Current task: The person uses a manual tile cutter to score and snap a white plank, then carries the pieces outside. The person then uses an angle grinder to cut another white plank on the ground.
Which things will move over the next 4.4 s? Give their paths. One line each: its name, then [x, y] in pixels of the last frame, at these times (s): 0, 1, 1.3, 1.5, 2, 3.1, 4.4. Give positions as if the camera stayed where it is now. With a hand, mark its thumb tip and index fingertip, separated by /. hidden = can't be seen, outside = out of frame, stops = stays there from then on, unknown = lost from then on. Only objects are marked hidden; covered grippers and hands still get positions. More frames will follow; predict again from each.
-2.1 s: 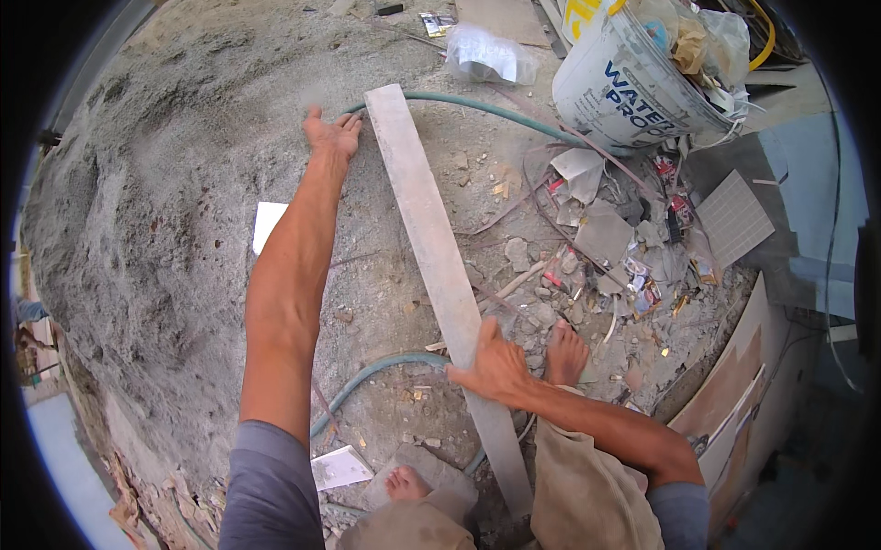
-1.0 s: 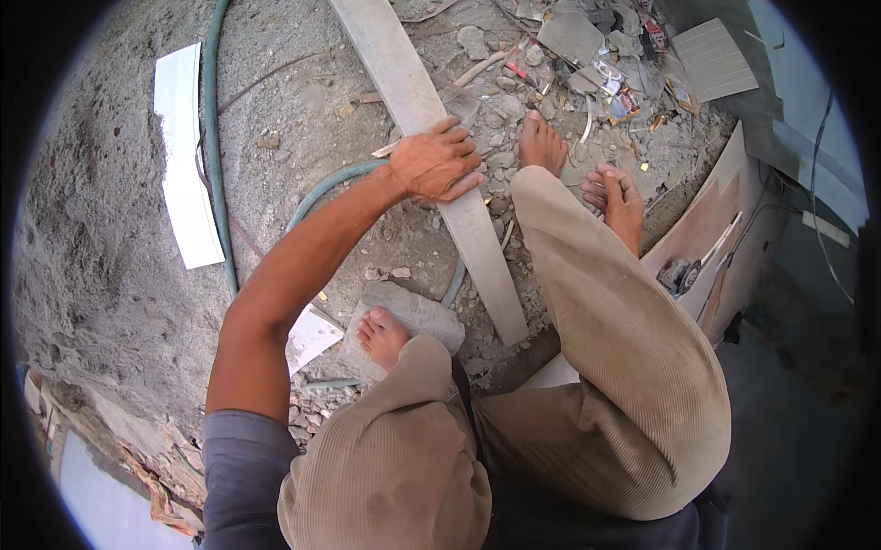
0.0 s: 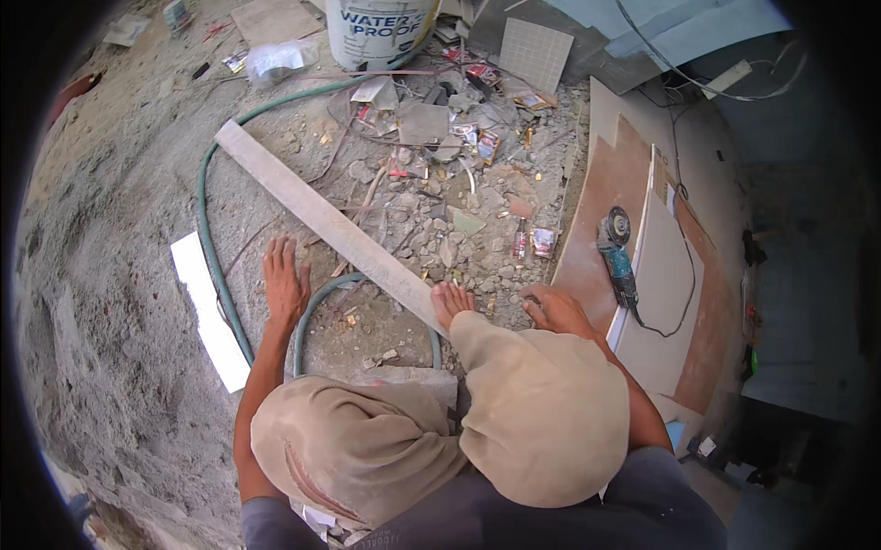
long white tile strip: [207, 313] [207, 313] [207, 313] [207, 313] [213, 319] [261, 183] [291, 180]
teal angle grinder: [617, 257] [638, 229] [625, 177] [565, 172] [496, 194] [460, 176] [443, 182]
left hand: [302, 265]/[289, 240] [200, 342]/[185, 337] [201, 334]/[190, 332] [216, 353]/[199, 360] [221, 361]/[221, 371] [259, 230]/[271, 241] [300, 211]/[303, 230]
right hand: [524, 301]/[522, 291] [626, 250]/[629, 242] [620, 219]/[593, 191] [564, 222]/[534, 191] [516, 237]/[493, 207] [466, 229]/[450, 201] [444, 226]/[435, 204]

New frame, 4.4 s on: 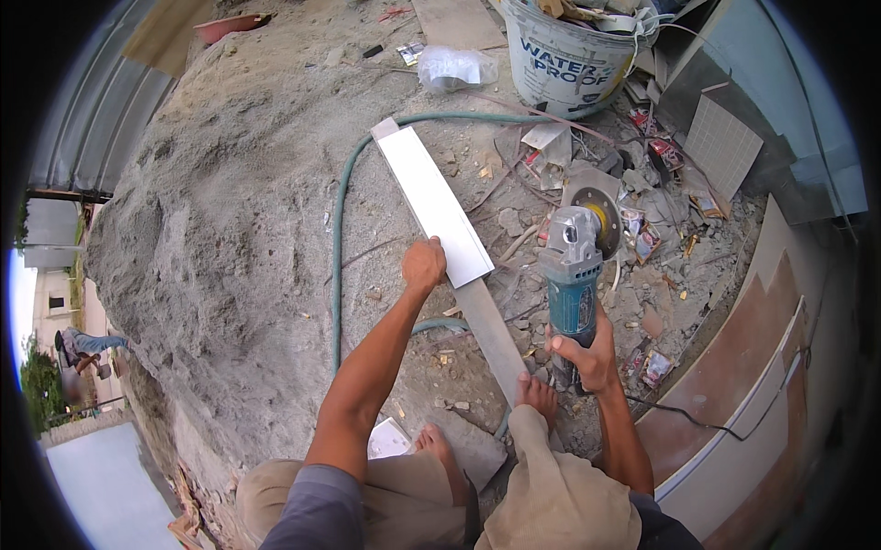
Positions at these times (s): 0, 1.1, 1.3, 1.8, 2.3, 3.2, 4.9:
teal angle grinder: [573, 293] [560, 277] [559, 251] [569, 234] [556, 229] [536, 227] [388, 151]
left hand: [432, 238]/[430, 255] [429, 243]/[419, 257] [478, 268]/[474, 282] [534, 304]/[538, 320] [532, 300]/[533, 314] [516, 292]/[518, 311] [457, 291]/[426, 243]
right hand: [554, 339]/[558, 305] [540, 323]/[544, 289] [547, 280]/[544, 251] [553, 243]/[547, 233] [535, 243]/[535, 243] [515, 241]/[517, 246] [377, 178]/[400, 171]

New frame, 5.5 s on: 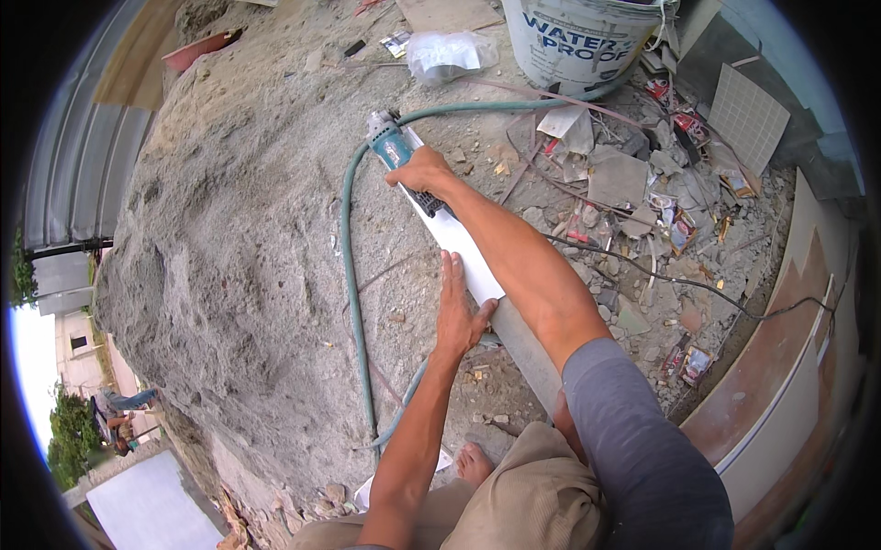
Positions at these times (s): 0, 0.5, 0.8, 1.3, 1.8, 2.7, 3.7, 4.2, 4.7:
teal angle grinder: [396, 154] [397, 153] [396, 152] [398, 151] [398, 150] [402, 155] [409, 165] [412, 169] [417, 174]
right hand: [392, 183]/[412, 174] [392, 184]/[413, 172] [391, 183]/[412, 171] [392, 181]/[413, 173] [393, 180]/[412, 173] [396, 185]/[417, 180] [402, 195]/[422, 190] [405, 201]/[425, 191] [411, 205]/[428, 200]

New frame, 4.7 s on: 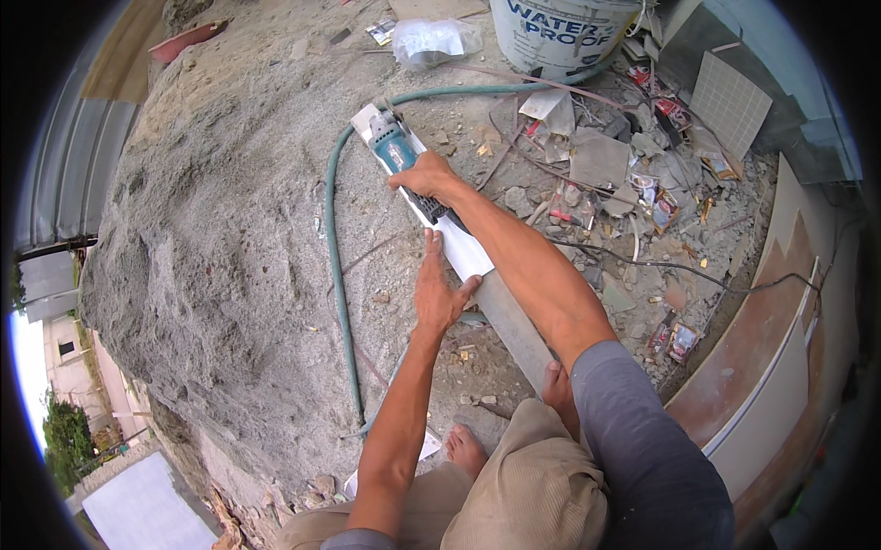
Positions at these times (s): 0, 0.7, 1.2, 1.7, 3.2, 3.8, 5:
teal angle grinder: [399, 157] [403, 165] [408, 173] [413, 178] [425, 199] [431, 207] [442, 221]
right hand: [394, 187]/[411, 182] [398, 196]/[416, 191] [403, 203]/[420, 197] [409, 210]/[424, 204] [423, 229]/[438, 226] [428, 237]/[443, 233] [438, 252]/[451, 246]

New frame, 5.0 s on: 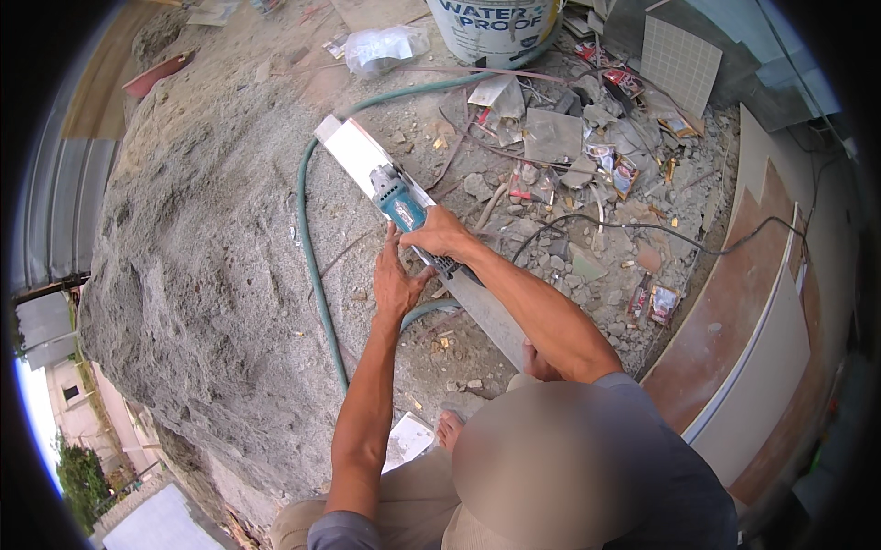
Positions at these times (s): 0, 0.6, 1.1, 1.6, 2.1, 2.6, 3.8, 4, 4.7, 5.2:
teal angle grinder: [406, 214] [410, 221] [416, 227] [420, 232] [423, 236] [428, 241] [440, 255] [441, 258] [449, 266] [453, 272]
right hand: [405, 244]/[418, 238] [407, 252]/[425, 243] [415, 257]/[429, 250] [419, 262]/[434, 254] [423, 268]/[438, 257] [427, 275]/[444, 261] [441, 288]/[454, 274] [443, 292]/[454, 276] [449, 299]/[463, 282] [455, 306]/[467, 289]

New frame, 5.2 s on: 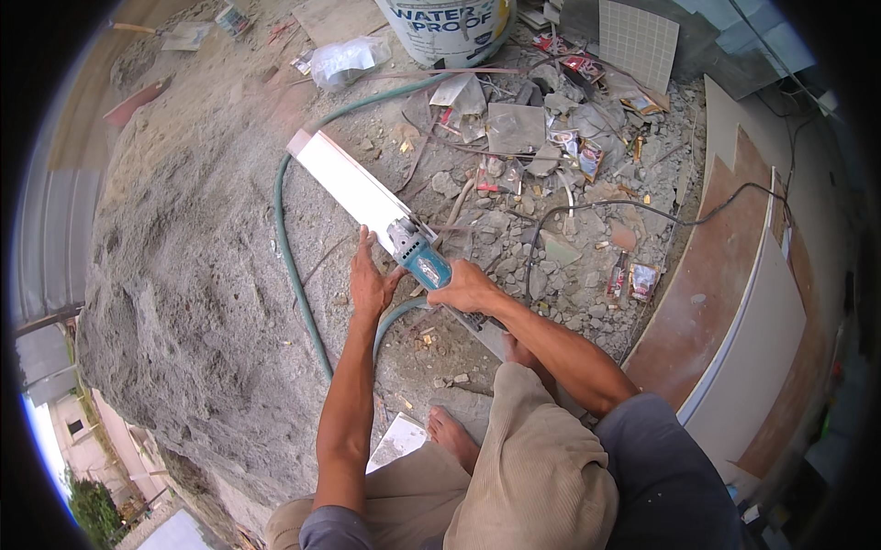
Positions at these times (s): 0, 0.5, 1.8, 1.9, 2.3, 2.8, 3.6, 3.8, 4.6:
teal angle grinder: [428, 268] [433, 273] [439, 279] [439, 279] [422, 264] [335, 179] [312, 156] stops
right hand: [433, 301]/[444, 285] [437, 306]/[451, 285] [441, 312]/[457, 289] [441, 312]/[457, 289] [426, 297]/[437, 273] [336, 211]/[353, 199] [311, 183]/[330, 174] stops

